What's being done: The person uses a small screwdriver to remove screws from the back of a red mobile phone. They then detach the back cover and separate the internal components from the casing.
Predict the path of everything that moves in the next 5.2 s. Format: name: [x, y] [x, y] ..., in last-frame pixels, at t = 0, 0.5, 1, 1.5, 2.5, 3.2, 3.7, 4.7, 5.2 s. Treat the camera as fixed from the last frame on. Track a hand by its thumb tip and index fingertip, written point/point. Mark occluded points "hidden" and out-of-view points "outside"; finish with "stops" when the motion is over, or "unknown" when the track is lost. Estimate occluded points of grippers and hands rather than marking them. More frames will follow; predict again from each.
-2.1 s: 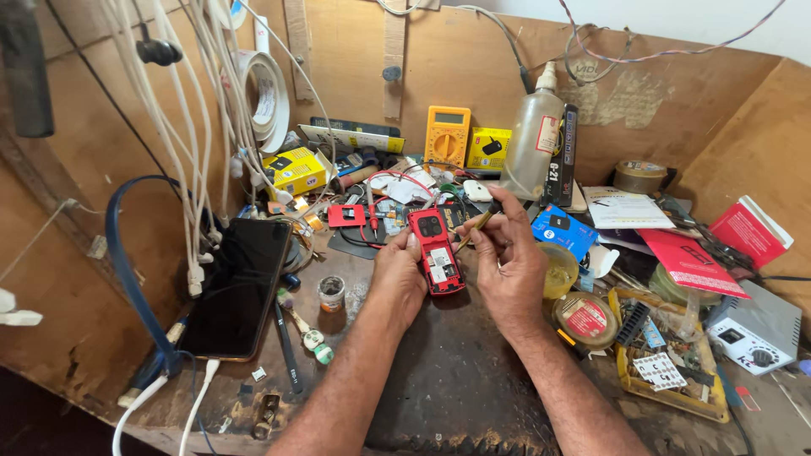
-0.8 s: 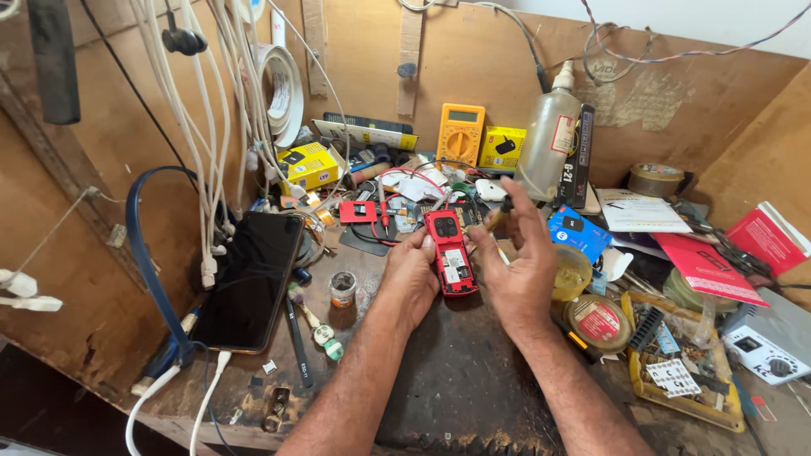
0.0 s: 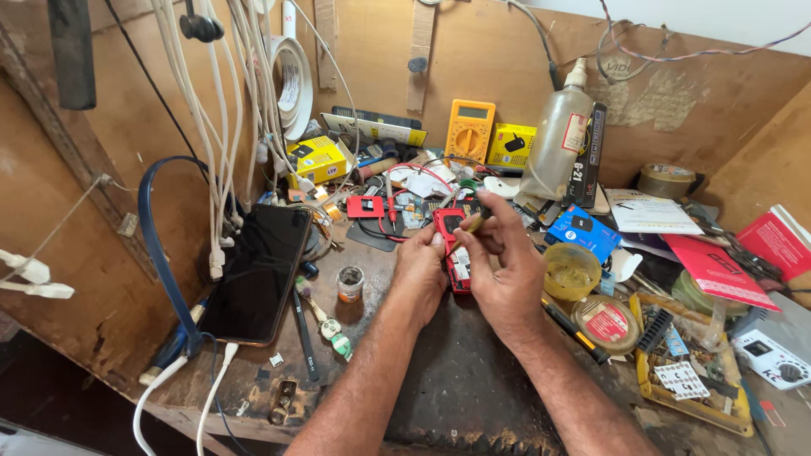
red mobile phone: [455, 251] [456, 252] [449, 247] [451, 248] [452, 250] [452, 248] [445, 229] [450, 266] [452, 268]
small yellow screwdriver with black cap: [469, 228] [479, 227] [514, 218] [512, 217] [497, 223] [539, 214] [502, 243] [537, 209] [531, 217]
left hand: [440, 231]/[459, 219] [450, 230]/[460, 228] [437, 230]/[444, 223] [440, 232]/[442, 219] [442, 233]/[444, 223] [440, 236]/[443, 222] [436, 218]/[434, 205] [453, 269]/[465, 236] [452, 272]/[466, 239]
right hand: [465, 234]/[484, 194] [471, 231]/[496, 187] [502, 222]/[542, 181] [503, 218]/[540, 180] [482, 227]/[511, 183] [529, 219]/[557, 182] [470, 251]/[479, 239] [522, 213]/[517, 194] [522, 215]/[536, 196]

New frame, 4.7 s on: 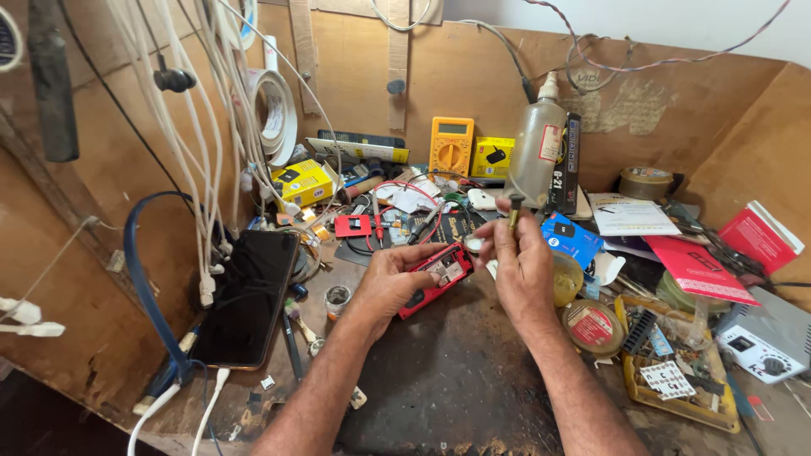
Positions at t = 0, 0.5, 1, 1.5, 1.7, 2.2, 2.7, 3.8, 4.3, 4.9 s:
red mobile phone: [435, 279] [436, 280] [437, 282] [436, 283] [437, 282] [436, 282] [436, 284] [465, 287] [460, 286] [455, 286]
small yellow screwdriver with black cap: [513, 219] [505, 228] [499, 231] [488, 234] [476, 236] [478, 232] [478, 228] [500, 224] [479, 228] [453, 225]
left hand: [437, 281]/[447, 249] [436, 285]/[448, 251] [437, 285]/[448, 251] [436, 285]/[446, 253] [438, 285]/[449, 254] [437, 284]/[449, 255] [439, 284]/[448, 260] [443, 250]/[449, 239] [442, 258]/[447, 243] [443, 258]/[446, 243]
right hand: [498, 223]/[493, 206] [495, 227]/[508, 208] [487, 230]/[523, 196] [478, 236]/[512, 201] [468, 238]/[499, 205] [471, 234]/[494, 196] [473, 231]/[502, 189] [501, 223]/[537, 188] [475, 227]/[506, 190] [448, 226]/[465, 189]

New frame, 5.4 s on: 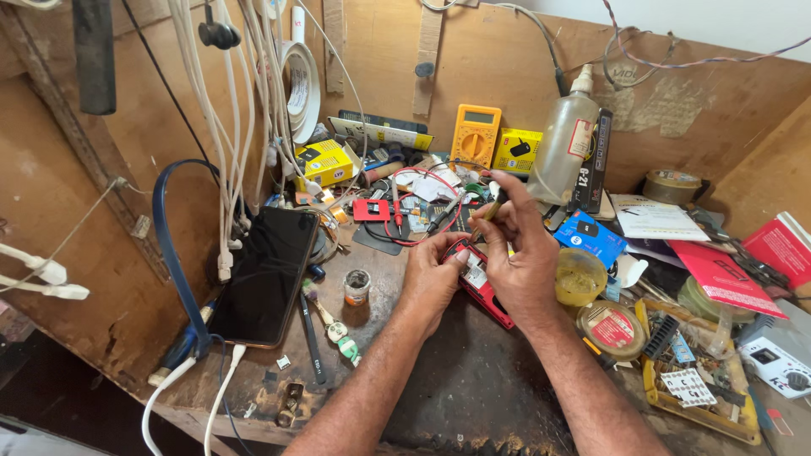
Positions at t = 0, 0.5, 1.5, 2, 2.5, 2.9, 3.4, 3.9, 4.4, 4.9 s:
red mobile phone: [480, 282] [484, 283] [454, 240] [477, 227] [468, 242] [466, 235] [462, 239] stops
small yellow screwdriver with black cap: [487, 214] [503, 216] [527, 299] [517, 291] [515, 297] [515, 297] [515, 297] [515, 297] hidden hidden
flat pry tool with white and yellow handle: [518, 261] [518, 261] [518, 261] [518, 261] [518, 261] [518, 261] [513, 233] [532, 237] [532, 245] [521, 271]
left hand: [469, 251]/[474, 239] [469, 252]/[475, 240] [439, 232]/[430, 228] [462, 232]/[470, 218] [456, 228]/[467, 223] [463, 231]/[451, 219] [461, 231]/[457, 214] [459, 219]/[446, 204] [463, 219]/[444, 188] [464, 220]/[442, 189]
right hand: [478, 222]/[498, 175] [509, 213]/[529, 174] [534, 308]/[542, 302] [529, 309]/[536, 300] [530, 273]/[535, 268] [511, 263]/[516, 246] [519, 245]/[523, 237] [540, 223]/[539, 218] [531, 239]/[532, 232] [496, 260]/[497, 267]

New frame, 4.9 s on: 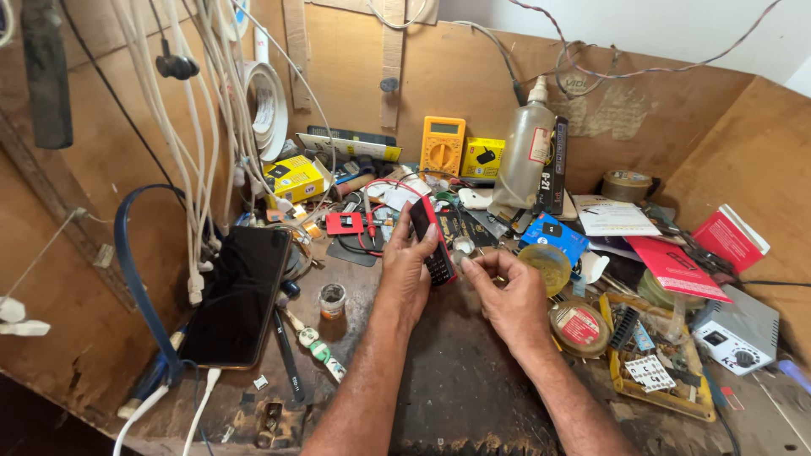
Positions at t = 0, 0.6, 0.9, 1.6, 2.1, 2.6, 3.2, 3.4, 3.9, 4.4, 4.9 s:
flat pry tool with white and yellow handle: [488, 274] [480, 273] [478, 276] [489, 285] [482, 289] [475, 274] [491, 279] [486, 280] [476, 279] [489, 281] [480, 284]
left hand: [435, 229]/[414, 200] [437, 230]/[416, 200] [438, 232]/[422, 202] [442, 231]/[420, 200] [441, 230]/[417, 202] [443, 234]/[420, 205] [463, 248]/[417, 203] stops
right hand: [467, 265]/[469, 271] [467, 269]/[465, 257] [462, 269]/[459, 261] [465, 274]/[467, 260] [465, 274]/[467, 261] [464, 272]/[462, 270] [470, 267]/[474, 253] [468, 267]/[471, 254] [470, 273]/[469, 266] [472, 275]/[477, 260] [471, 275]/[478, 262]

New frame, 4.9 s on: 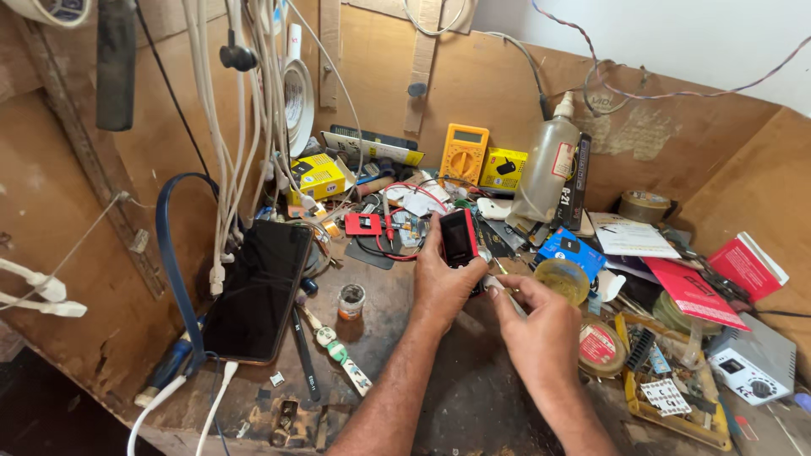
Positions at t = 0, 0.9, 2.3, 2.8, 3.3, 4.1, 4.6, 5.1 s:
flat pry tool with white and yellow handle: [509, 299] [505, 297] [505, 267] [504, 264] [501, 267] [508, 283] [502, 304] [508, 307]
left hand: [483, 259]/[435, 213] [490, 260]/[465, 225] [498, 265]/[446, 210] [497, 262]/[447, 208] [500, 268]/[450, 210] [492, 272]/[466, 217] [476, 251]/[461, 222] [481, 253]/[453, 215]
right hand: [496, 288]/[503, 276] [500, 296]/[498, 290] [493, 260]/[500, 252] [492, 252]/[500, 244] [493, 253]/[494, 254] [497, 253]/[493, 251] [494, 284]/[490, 277] [495, 286]/[492, 283]

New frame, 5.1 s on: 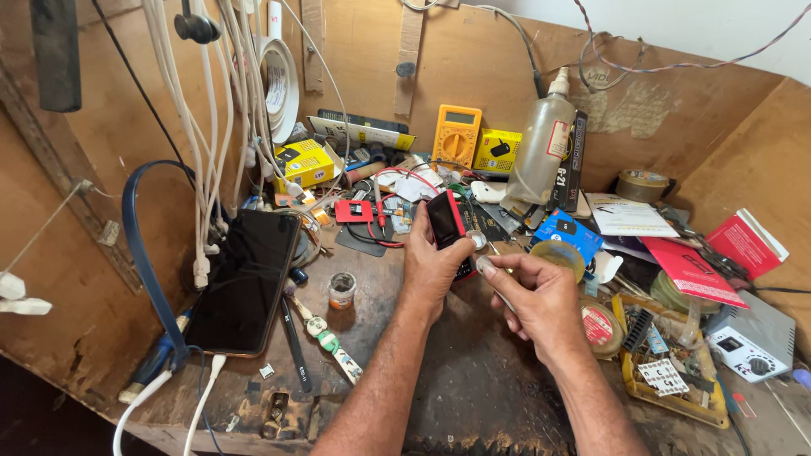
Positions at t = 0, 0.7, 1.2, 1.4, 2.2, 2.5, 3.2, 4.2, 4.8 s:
red mobile phone: [451, 234] [456, 236] [461, 240] [457, 240] [446, 236] [444, 239] [475, 250] [447, 262] [450, 264]
flat pry tool with white and yellow handle: [502, 291] [502, 292] [504, 295] [495, 282] [506, 274] [505, 286] [528, 264] [506, 269] [497, 279]
left hand: [473, 236]/[444, 199] [476, 244]/[456, 202] [476, 244]/[457, 201] [479, 245]/[461, 205] [477, 241]/[428, 219] [463, 232]/[428, 219] [471, 270]/[461, 203] [455, 293]/[447, 245] [457, 291]/[452, 248]
right hand: [488, 270]/[485, 266] [488, 274]/[485, 269] [491, 274]/[484, 270] [487, 271]/[484, 266] [489, 269]/[491, 256] [499, 261]/[494, 258] [506, 266]/[505, 266] [485, 259]/[504, 252] [485, 267]/[488, 257]

